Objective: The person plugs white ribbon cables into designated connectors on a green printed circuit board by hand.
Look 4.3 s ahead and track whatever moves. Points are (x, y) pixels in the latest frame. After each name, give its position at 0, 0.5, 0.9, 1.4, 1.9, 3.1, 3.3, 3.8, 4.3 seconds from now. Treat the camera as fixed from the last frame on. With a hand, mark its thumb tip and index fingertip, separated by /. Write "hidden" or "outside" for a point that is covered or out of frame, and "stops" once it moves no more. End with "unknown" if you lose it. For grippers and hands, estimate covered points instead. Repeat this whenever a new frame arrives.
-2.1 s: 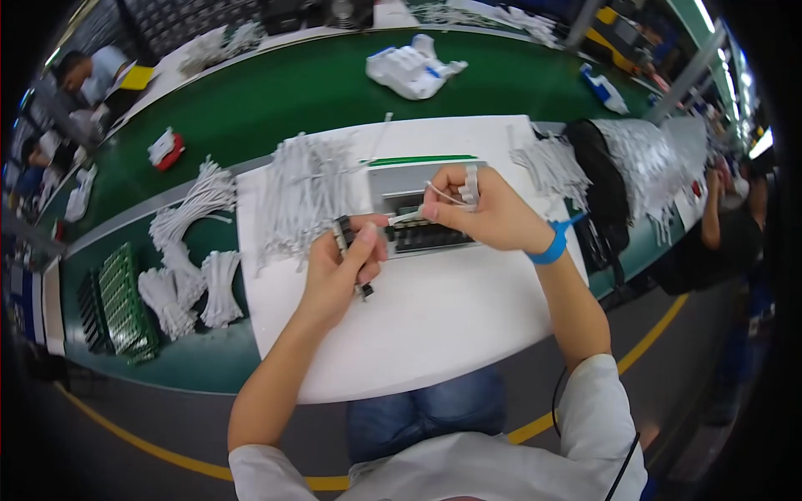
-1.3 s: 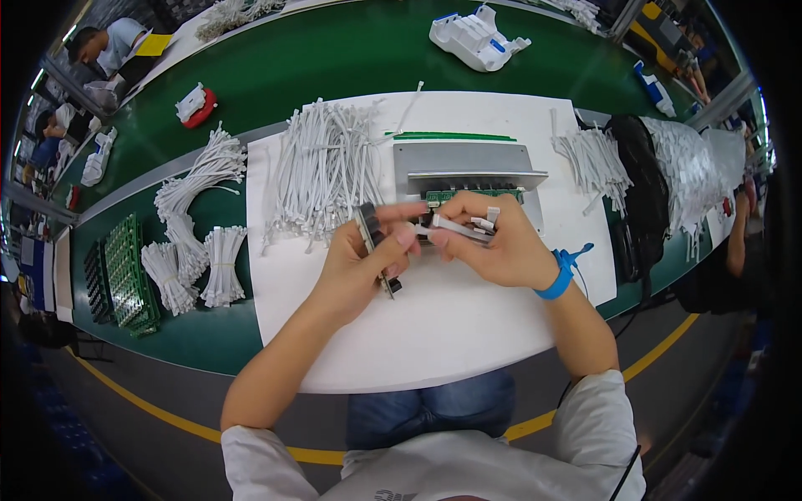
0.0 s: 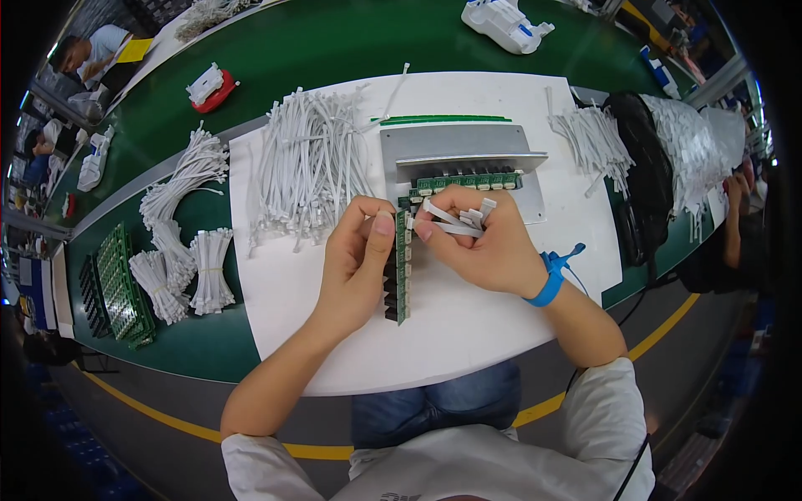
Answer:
green circuit board with connectors: (401, 266) (401, 261) (402, 269) (407, 280) (407, 276) (364, 241) (381, 236) (403, 242) (407, 251)
bunch of white ribbon cables: (460, 220) (456, 217) (456, 219) (459, 225) (461, 223) (438, 235) (449, 230) (470, 213) (473, 211)
white ribbon cable: hidden hidden hidden hidden hidden (408, 173) (436, 175) (447, 184) (451, 186)
left hand: (387, 216)/(397, 223) (395, 222)/(398, 220) (395, 230)/(400, 224) (396, 237)/(405, 233) (397, 237)/(404, 231) (337, 196)/(350, 188) (373, 209)/(373, 180) (388, 223)/(393, 208) (391, 228)/(391, 207)
right hand: (423, 234)/(427, 229) (425, 226)/(429, 222) (427, 234)/(438, 232) (425, 242)/(444, 242) (426, 241)/(440, 235) (422, 238)/(421, 243) (423, 230)/(413, 223) (430, 221)/(423, 215) (430, 227)/(426, 221)

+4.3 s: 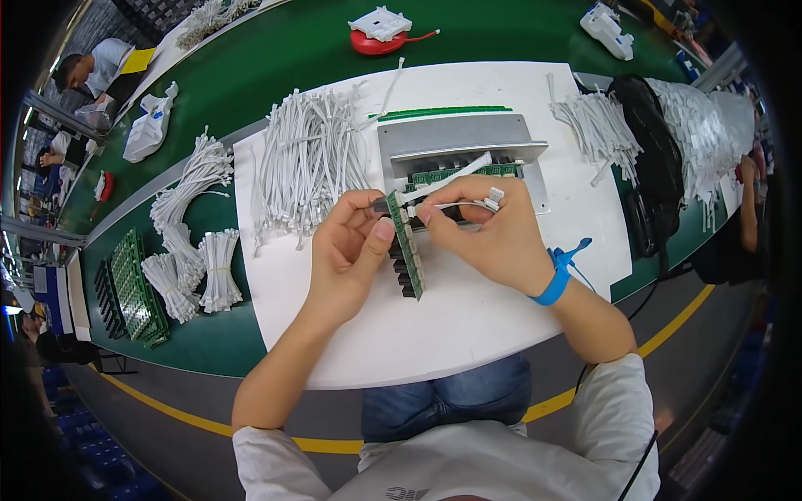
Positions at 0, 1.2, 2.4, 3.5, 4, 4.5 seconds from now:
green circuit board with connectors: (406, 245) (406, 249) (409, 259) (353, 275) (309, 231) (384, 245)
bunch of white ribbon cables: (471, 204) (469, 208) (467, 218) (514, 168) (467, 193) (457, 224)
white ribbon cable: (449, 179) (448, 185) (448, 196) hidden (274, 224) (451, 201)
left hand: (388, 224)/(389, 203) (390, 221)/(388, 197) (387, 237)/(395, 216) (380, 324)/(349, 229) (252, 181)/(306, 188) (365, 208)/(397, 205)
right hand: (428, 221)/(424, 215) (426, 224)/(425, 219) (424, 239)/(425, 234) (480, 157)/(457, 135) (430, 208)/(427, 205) (413, 235)/(413, 221)

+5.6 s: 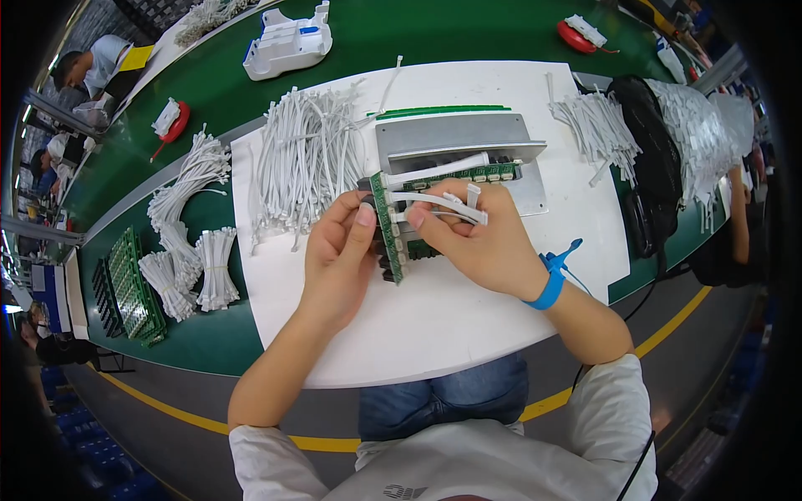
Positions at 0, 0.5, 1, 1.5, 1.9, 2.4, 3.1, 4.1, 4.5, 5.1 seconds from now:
green circuit board with connectors: (386, 228) (392, 235) (398, 234) (396, 236) (400, 240) (406, 242) (397, 243) (378, 221) (380, 221) (386, 223)
white ribbon cable: (439, 169) (445, 180) (444, 174) (443, 173) (448, 182) (453, 183) (449, 186) (417, 146) (418, 147) (423, 152)
white ribbon cable: (440, 200) (451, 210) (448, 205) (448, 203) (454, 211) (460, 214) (454, 217) (424, 174) (426, 174) (434, 178)
left hand: (365, 207)/(383, 198) (371, 211)/(381, 198) (379, 216)/(391, 201) (379, 216)/(393, 204) (384, 221)/(399, 210) (391, 225)/(404, 209) (378, 225)/(394, 211) (352, 202)/(363, 186) (353, 204)/(365, 188) (363, 205)/(373, 192)
right hand: (415, 226)/(420, 214) (420, 225)/(419, 220) (419, 227)/(421, 221) (423, 228)/(430, 220) (423, 236)/(422, 226) (428, 236)/(427, 230) (420, 241)/(420, 233) (414, 231)/(408, 216) (414, 231)/(407, 228) (416, 233)/(412, 223)

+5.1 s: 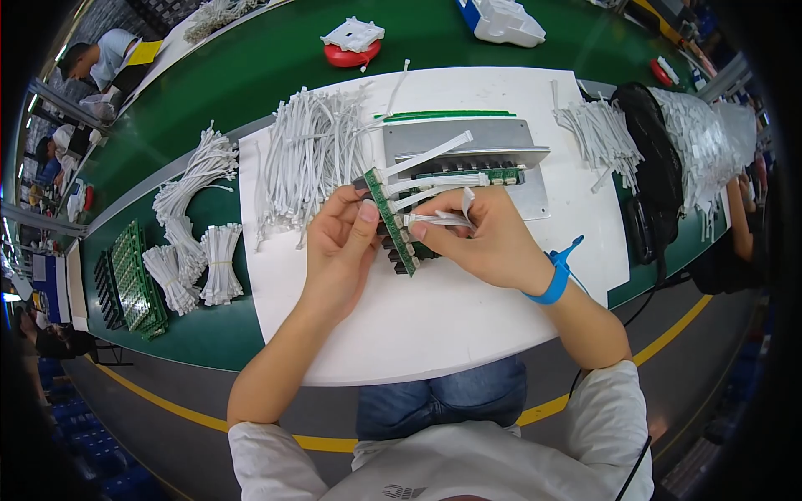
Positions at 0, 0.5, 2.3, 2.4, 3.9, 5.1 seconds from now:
green circuit board with connectors: (390, 223) (391, 223) (401, 217) (401, 217) (395, 219) (347, 198)
bunch of white ribbon cables: (449, 218) (453, 216) (456, 215) (457, 214) (453, 216) (466, 191)
white ribbon cable: (429, 154) (429, 155) (451, 160) (451, 160) (443, 161) (348, 127)
white ribbon cable: (439, 180) (438, 180) (459, 188) (459, 188) (446, 185) (363, 132)
white ribbon cable: (424, 195) (418, 196) (421, 198) (421, 198) (420, 198) (388, 144)
left hand: (368, 205)/(378, 192) (370, 206)/(379, 192) (391, 220)/(394, 193) (392, 220)/(395, 194) (381, 208)/(395, 201) (325, 191)/(353, 178)
right hand: (420, 234)/(416, 224) (418, 227)/(411, 219) (422, 229)/(424, 215) (421, 230)/(423, 217) (421, 229)/(425, 221) (453, 201)/(443, 217)

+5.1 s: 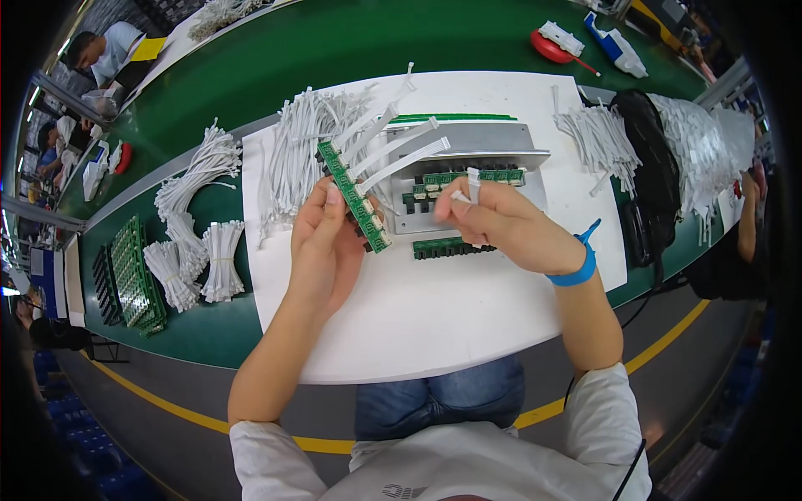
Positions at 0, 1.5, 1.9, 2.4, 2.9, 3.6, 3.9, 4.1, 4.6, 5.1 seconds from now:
green circuit board with connectors: (352, 197) (403, 207) (400, 207) (404, 212) (378, 192) (376, 185) (386, 184) (393, 187) (399, 193) (397, 203)
bunch of white ribbon cables: (469, 192) (460, 219) (459, 218) (463, 224) (458, 210) (449, 210) (453, 223) (455, 215) (453, 220) (455, 233)
white ribbon cable: (355, 128) (450, 147) (446, 145) (450, 154) (423, 129) (403, 120) (426, 119) (431, 120) (442, 131) (446, 142)
white ribbon cable: (370, 133) (455, 171) (452, 170) (457, 178) (431, 152) (425, 137) (438, 143) (442, 142) (449, 155) (450, 168)
white ribbon cable: (393, 145) (443, 184) (442, 182) (444, 189) (431, 164) (421, 151) (434, 155) (438, 155) (443, 167) (442, 181)
white ribbon cable: (403, 163) (460, 209) (457, 207) (459, 213) (436, 185) (433, 170) (444, 177) (448, 175) (455, 185) (448, 196)
white ribbon cable: hidden hidden hidden hidden (423, 206) (436, 186) (448, 192) (452, 191) (457, 199) (454, 209)
left hand: (331, 190)/(359, 178) (397, 221)/(395, 185) (394, 219)/(392, 184) (399, 227)/(394, 190) (373, 206)/(363, 171) (374, 200)/(358, 166) (384, 203)/(369, 165) (396, 214)/(375, 166) (397, 221)/(401, 202) (398, 229)/(408, 210)
right hand: (457, 201)/(446, 217) (430, 228)/(434, 225) (429, 230)/(427, 224) (430, 234)/(429, 227) (422, 226)/(426, 214) (439, 216)/(433, 215) (424, 226)/(420, 221) (429, 217)/(424, 208) (431, 229)/(428, 221) (428, 239)/(421, 231)

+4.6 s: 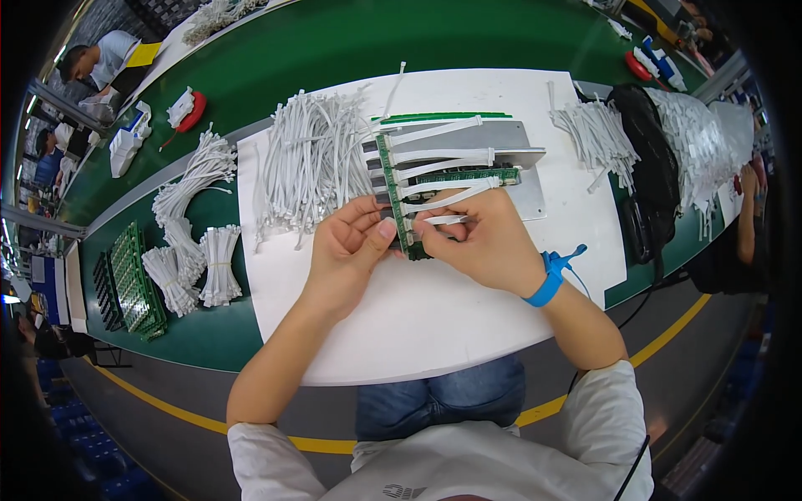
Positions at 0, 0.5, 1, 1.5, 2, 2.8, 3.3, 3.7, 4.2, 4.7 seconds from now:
green circuit board with connectors: (392, 194) (391, 204) (393, 191) (297, 162) (371, 178) (370, 170) (382, 173) (360, 170) (384, 181) (388, 182)
bunch of white ribbon cables: (447, 220) (450, 233) (457, 227) (440, 188) (439, 218) (425, 217) (445, 224) (443, 219) (450, 224) (455, 224)
white ribbon cable: (435, 130) (439, 142) (444, 125) (292, 83) (411, 124) (403, 100) (402, 113) (400, 123) (426, 114) (432, 117)
white ribbon cable: (442, 154) (444, 168) (451, 153) (304, 94) (419, 138) (417, 120) (435, 129) (410, 136) (440, 139) (443, 140)
white ribbon cable: (436, 167) (436, 180) (443, 164) (323, 102) (430, 156) (409, 137) (434, 144) (421, 155) (438, 152) (441, 154)
white ribbon cable: (449, 184) (443, 195) (453, 183) (340, 123) (435, 175) (423, 151) (439, 162) (426, 175) (445, 171) (449, 174)
white ribbon cable: (451, 199) (449, 209) (457, 201) (360, 142) (438, 187) (429, 168) (442, 181) (428, 183) (449, 190) (453, 192)
left hand: (391, 222)/(395, 203) (392, 230)/(403, 211) (391, 224)/(398, 202) (310, 186)/(312, 166) (384, 216)/(378, 184) (378, 215)/(372, 187) (382, 219)/(389, 196) (369, 205)/(378, 190) (387, 224)/(380, 206) (388, 224)/(387, 212)
right hand: (426, 230)/(423, 222) (422, 240)/(415, 231) (423, 230)/(413, 220) (447, 201)/(447, 211) (429, 223)/(426, 218) (423, 222)/(415, 215) (416, 230)/(413, 226) (417, 224)/(414, 223) (423, 234)/(421, 229) (424, 238)/(425, 228)

